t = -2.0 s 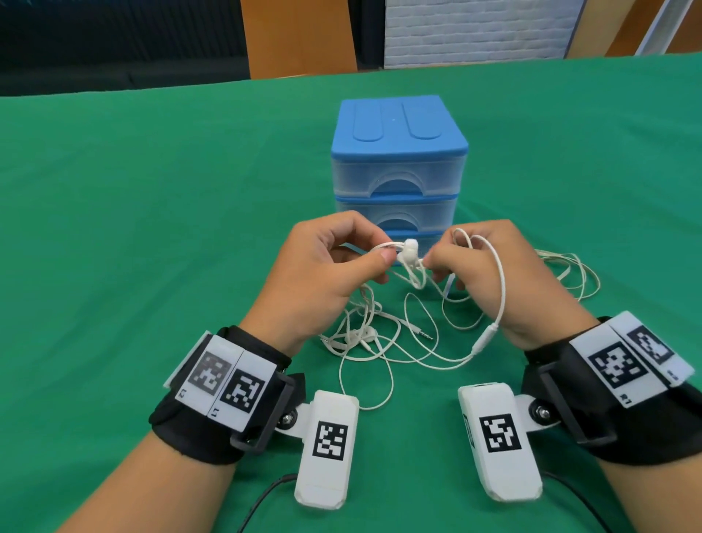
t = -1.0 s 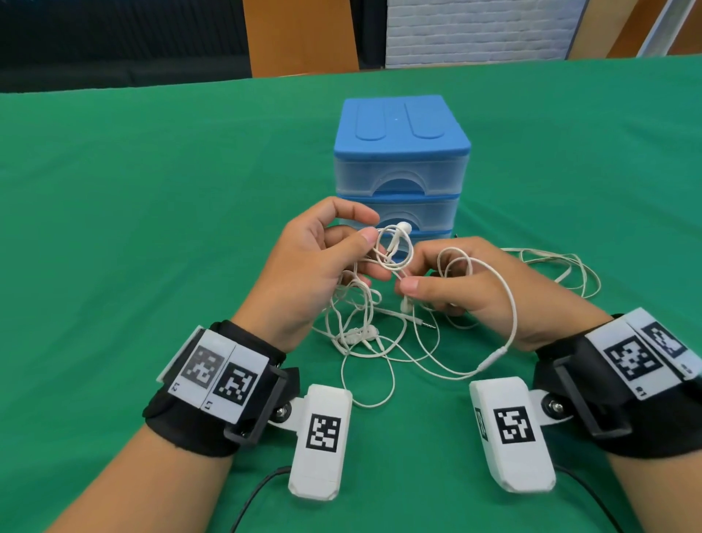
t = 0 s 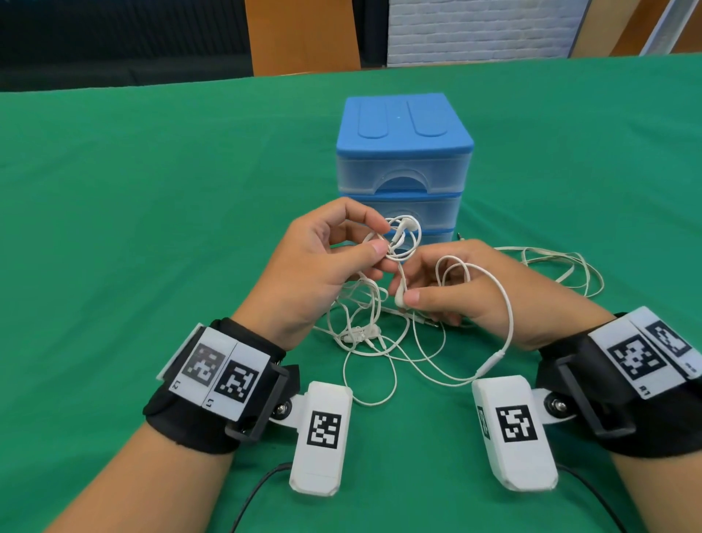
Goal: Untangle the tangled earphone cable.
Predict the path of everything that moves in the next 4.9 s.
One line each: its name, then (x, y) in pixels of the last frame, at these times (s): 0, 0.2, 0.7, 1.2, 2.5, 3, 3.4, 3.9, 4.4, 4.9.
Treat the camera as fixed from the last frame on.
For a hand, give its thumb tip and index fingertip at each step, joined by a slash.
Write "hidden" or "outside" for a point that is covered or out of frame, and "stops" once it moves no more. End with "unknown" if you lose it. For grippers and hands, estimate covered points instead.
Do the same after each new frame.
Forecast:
white earphones: (444, 339) (444, 337) (446, 332) (445, 327) (437, 328) (433, 323) (428, 324) (428, 331) (419, 328) (411, 332)
white earphones: (371, 286) (371, 284) (377, 284) (375, 283) (332, 272) (345, 273) (348, 279) (360, 277) (362, 283) (371, 299)
left hand: (384, 248)/(383, 235) (385, 254)/(385, 233) (387, 265)/(394, 235) (393, 264)/(385, 228) (328, 223)/(324, 209) (352, 235)/(360, 232) (367, 244)/(361, 240) (375, 240)/(367, 239) (383, 253)/(372, 251) (398, 267)/(391, 269)
right hand: (402, 299)/(399, 296) (404, 291)/(402, 287) (410, 274)/(402, 266) (415, 272)/(423, 246) (431, 261)/(469, 214) (438, 293)/(465, 260) (447, 276)/(509, 237) (439, 295)/(490, 247) (459, 225)/(460, 223) (403, 271)/(412, 267)

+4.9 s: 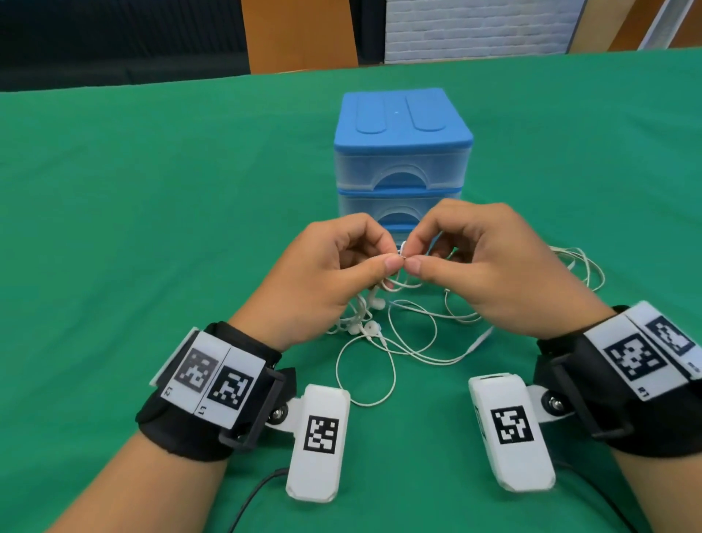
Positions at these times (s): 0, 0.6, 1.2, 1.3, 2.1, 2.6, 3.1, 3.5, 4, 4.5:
white earphones: (371, 295) (366, 287) (368, 278) (369, 279) (367, 282) (375, 289) (372, 295) (369, 292) stops
left hand: (398, 263)/(391, 264) (390, 237)/(380, 241) (381, 231)/(375, 231) (381, 230)/(376, 229) (384, 249)/(378, 232) (392, 259)/(381, 226) (395, 264)/(388, 244) (387, 249)/(385, 229) (392, 252)/(392, 221) (396, 253)/(392, 255)
right hand: (403, 266)/(412, 262) (396, 267)/(408, 268) (418, 230)/(410, 244) (409, 244)/(405, 251) (411, 248)/(416, 260) (410, 244)/(420, 244) (412, 237)/(410, 243) (397, 270)/(401, 257) (412, 248)/(417, 248) (431, 249)/(429, 258)

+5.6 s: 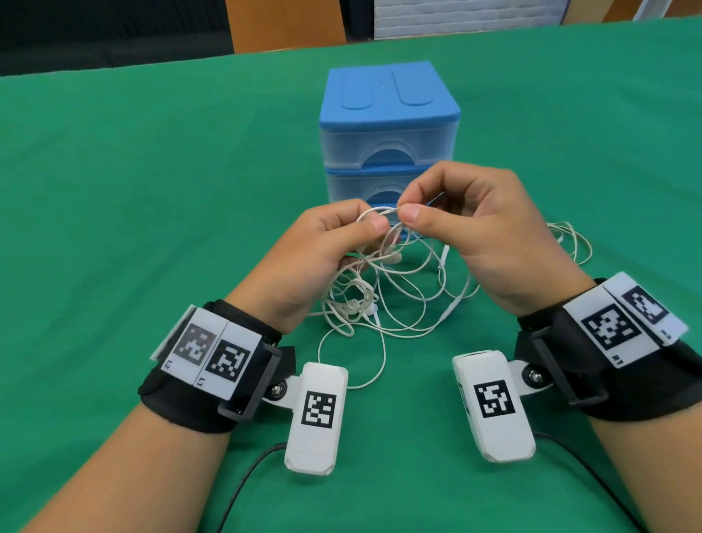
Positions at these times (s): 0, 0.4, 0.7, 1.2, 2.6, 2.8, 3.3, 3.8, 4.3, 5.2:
white earphones: (400, 297) (400, 293) (398, 293) (400, 292) (394, 289) (388, 286) (389, 286) (394, 280) (390, 284) (396, 289)
white earphones: (362, 269) (367, 267) (365, 268) (370, 264) (361, 273) (352, 268) (361, 268) (349, 253) (340, 257) (354, 267)
left hand: (391, 227)/(392, 238) (383, 227)/(389, 230) (378, 215)/(397, 236) (392, 235)/(400, 234) (380, 222)/(378, 221) (353, 203)/(349, 207) (383, 215)/(374, 212) (351, 203)/(339, 209) (332, 189)/(337, 207) (376, 218)/(368, 212)
right hand: (402, 210)/(405, 212) (412, 203)/(416, 199) (403, 230)/(396, 227) (428, 191)/(423, 189) (398, 238)/(405, 227) (406, 249)/(409, 252) (396, 218)/(409, 228) (454, 184)/(463, 203) (410, 215)/(392, 226) (395, 255)/(390, 245)

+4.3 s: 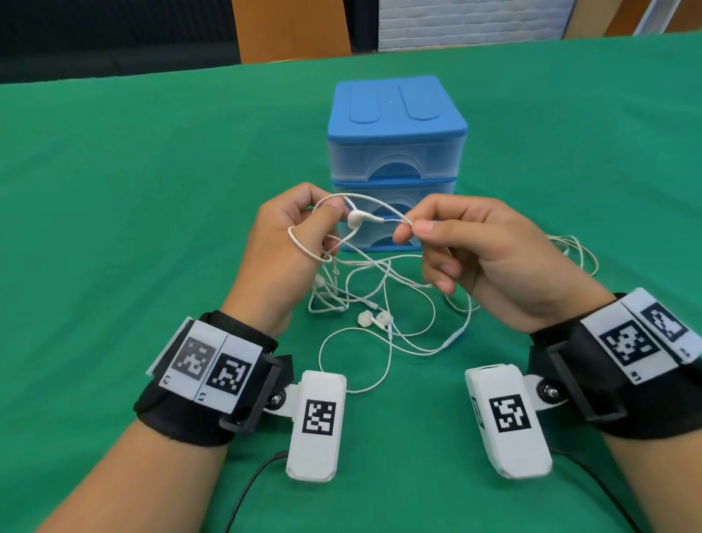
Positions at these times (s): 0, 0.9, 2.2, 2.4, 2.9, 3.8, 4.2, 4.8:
white earphones: (346, 269) (360, 280) (356, 283) (359, 285) (371, 273) (365, 274) (355, 282) (343, 279)
left hand: (338, 202)/(343, 220) (382, 232)/(374, 225) (377, 238)/(366, 230) (382, 238)/(371, 228) (377, 236)/(375, 232) (388, 215)/(395, 241) (384, 205)/(385, 257) (346, 183)/(361, 218)
right hand: (416, 229)/(398, 239) (401, 268)/(395, 258) (439, 246)/(424, 271) (411, 213)/(405, 258) (449, 197)/(457, 192) (452, 189)/(464, 185) (455, 202)/(459, 193) (405, 275)/(412, 284)

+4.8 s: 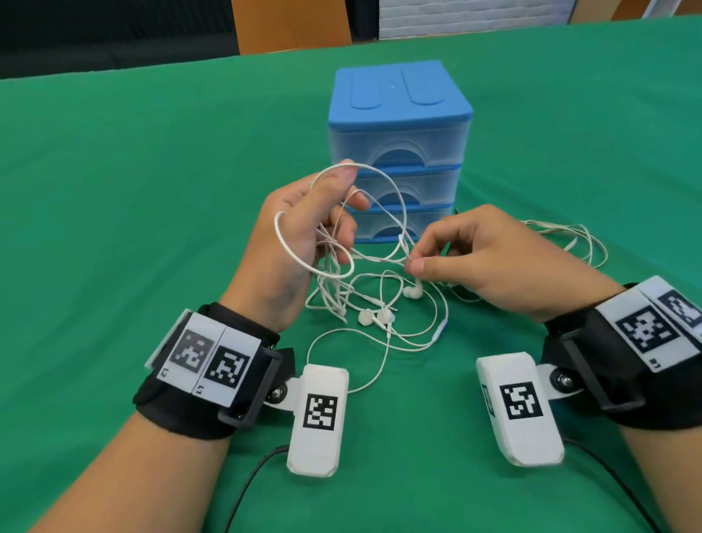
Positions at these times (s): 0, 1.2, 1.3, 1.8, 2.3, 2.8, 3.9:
white earphones: (386, 286) (392, 289) (393, 289) (411, 281) (413, 230) (416, 286) (450, 262)
white earphones: (346, 269) (364, 270) (367, 272) (378, 273) (332, 235) (350, 262) (327, 277)
left hand: (347, 170)/(364, 206) (360, 185)/(362, 176) (375, 197)/(366, 172) (379, 225)/(373, 167) (304, 186)/(305, 161) (340, 184)/(364, 161) (309, 185)/(317, 189)
right hand: (409, 265)/(416, 273) (416, 212)/(420, 225) (406, 228)/(408, 224) (437, 186)/(443, 214) (601, 122)/(615, 158) (489, 158)/(505, 157) (632, 133)/(643, 141)

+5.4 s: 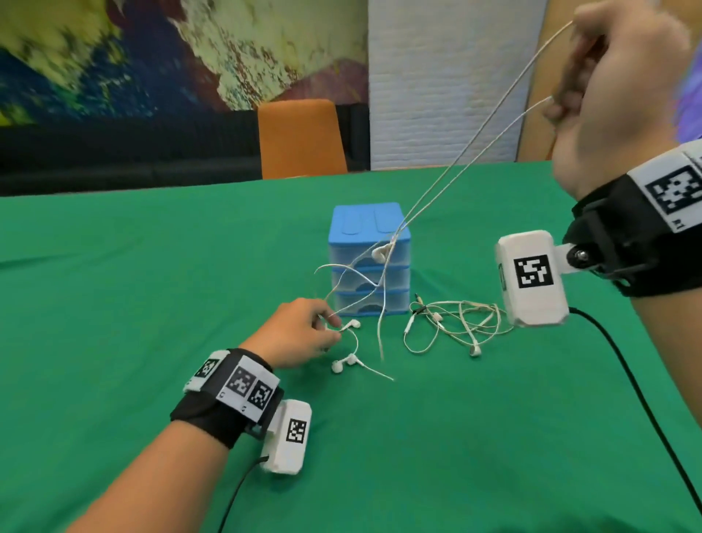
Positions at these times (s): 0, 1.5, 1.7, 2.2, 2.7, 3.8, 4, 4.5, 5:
white earphones: (411, 220) (442, 186) (454, 214) (432, 208) (453, 221) (433, 277) (400, 284) (439, 275) (534, 185)
white earphones: (338, 335) (318, 344) (325, 353) stops
left hand: (338, 334)/(340, 329) (316, 319)/(323, 327) (345, 331)/(355, 312) (405, 272)/(422, 280) (357, 265)/(367, 298) (361, 264)/(372, 290) (385, 258)/(393, 286) (365, 280)/(372, 289) (337, 318)/(342, 312)
right hand: (570, 31)/(591, 65) outside/(632, 10) outside/(565, 16) (501, 38)/(468, 23) (614, 44)/(585, 51) (450, 194)/(447, 225) (405, 259)/(393, 264) (453, 220)/(449, 233) (547, 123)/(541, 131)

